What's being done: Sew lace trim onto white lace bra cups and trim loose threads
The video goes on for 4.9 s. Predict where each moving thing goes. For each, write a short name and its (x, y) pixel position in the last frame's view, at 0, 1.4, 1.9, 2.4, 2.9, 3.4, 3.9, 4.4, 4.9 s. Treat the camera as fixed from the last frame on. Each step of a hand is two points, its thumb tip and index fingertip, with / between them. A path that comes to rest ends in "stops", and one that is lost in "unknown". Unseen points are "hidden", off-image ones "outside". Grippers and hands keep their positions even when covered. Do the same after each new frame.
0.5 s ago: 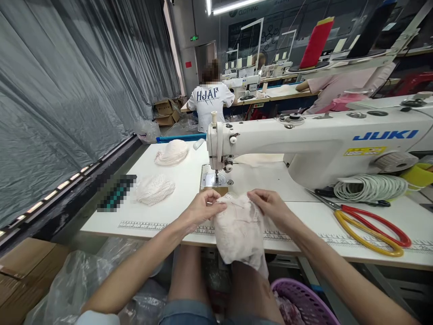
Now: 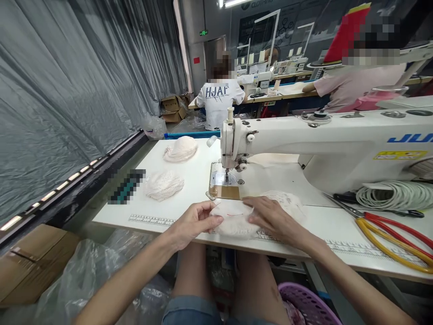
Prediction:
white lace bra cup: (235, 219) (226, 279) (240, 287) (233, 287) (225, 283) (228, 280) (229, 295) (234, 302) (235, 298)
left hand: (226, 219)/(226, 217) (238, 282)/(230, 281) (244, 280)/(238, 279) (242, 283)/(238, 292) (239, 289)/(232, 293) (237, 285)/(237, 284) (234, 281)/(227, 292) (239, 297)/(232, 297) (241, 301)/(235, 301)
right hand: (251, 217)/(245, 203) (250, 275)/(247, 288) (270, 296)/(262, 274) (243, 289)/(252, 302) (247, 292)/(240, 289) (294, 292)/(296, 305) (239, 301)/(243, 302) (240, 295)/(251, 315) (250, 303)/(257, 320)

